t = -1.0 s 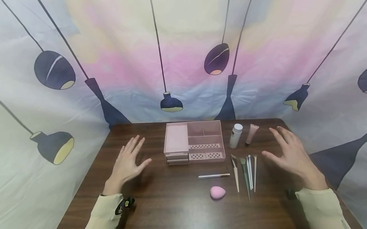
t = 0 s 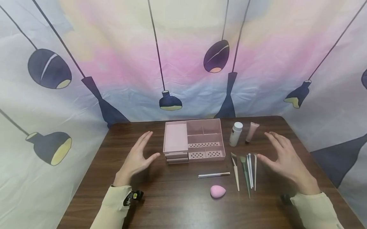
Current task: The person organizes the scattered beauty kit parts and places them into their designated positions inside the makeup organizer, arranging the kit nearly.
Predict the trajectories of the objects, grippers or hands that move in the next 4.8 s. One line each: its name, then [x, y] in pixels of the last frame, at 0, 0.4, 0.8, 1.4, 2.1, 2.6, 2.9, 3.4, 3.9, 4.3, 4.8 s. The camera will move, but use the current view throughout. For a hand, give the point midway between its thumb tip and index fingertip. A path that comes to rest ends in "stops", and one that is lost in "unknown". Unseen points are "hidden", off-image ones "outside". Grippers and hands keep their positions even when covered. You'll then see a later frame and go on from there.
left hand: [151, 143] [154, 143] [157, 143] [159, 143] [162, 145] stops
right hand: [258, 145] [250, 149] [236, 155] [233, 158] [229, 158] [229, 160] [228, 160] [229, 162] [230, 162] [231, 158] [230, 154]

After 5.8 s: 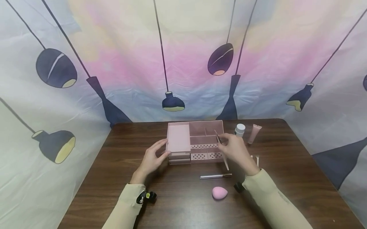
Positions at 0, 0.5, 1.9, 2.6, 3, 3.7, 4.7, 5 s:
cream-handled angled makeup brush: [222, 152] [213, 146] [191, 135] [182, 134] [177, 135] [173, 137] stops
right hand: [214, 141] [206, 134] [183, 123] [174, 123] [170, 124] [167, 127] stops

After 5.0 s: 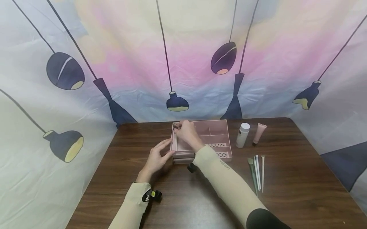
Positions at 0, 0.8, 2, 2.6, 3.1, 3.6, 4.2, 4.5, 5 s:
right hand: [170, 128] [179, 126] [200, 128] [209, 130] [217, 134] [225, 138] [233, 142] [237, 144] [241, 148]

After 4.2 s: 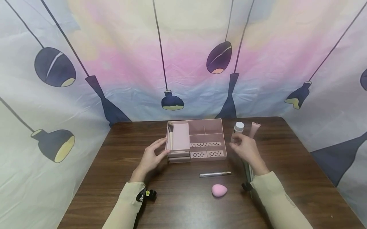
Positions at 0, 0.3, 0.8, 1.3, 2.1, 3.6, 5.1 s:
green-handled makeup brush: [248, 176] [248, 176] [248, 176] [248, 176] [248, 176] [248, 177] [224, 156]
right hand: [228, 141] [231, 142] [236, 147] [238, 153] [240, 160] [239, 162] [215, 137]

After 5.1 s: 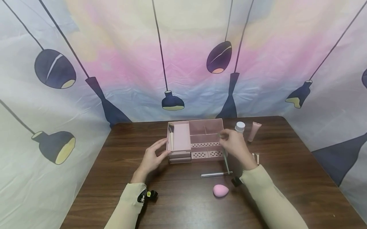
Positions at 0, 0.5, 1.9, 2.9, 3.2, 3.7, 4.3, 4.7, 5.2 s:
green-handled makeup brush: [225, 156] [217, 150] [195, 138] [185, 134] [183, 134] [177, 136] stops
right hand: [216, 137] [208, 132] [185, 121] [176, 119] [174, 120] [170, 122] [170, 122] [171, 122] [174, 121]

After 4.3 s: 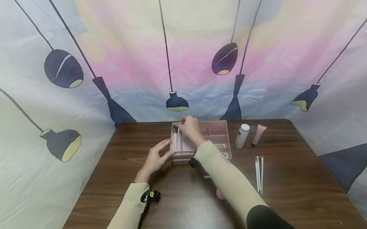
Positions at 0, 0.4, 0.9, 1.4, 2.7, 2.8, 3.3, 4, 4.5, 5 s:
right hand: [175, 122] [175, 123] [178, 122] [186, 121] [207, 123] [208, 124] [218, 127] [236, 134] [248, 142] [256, 148]

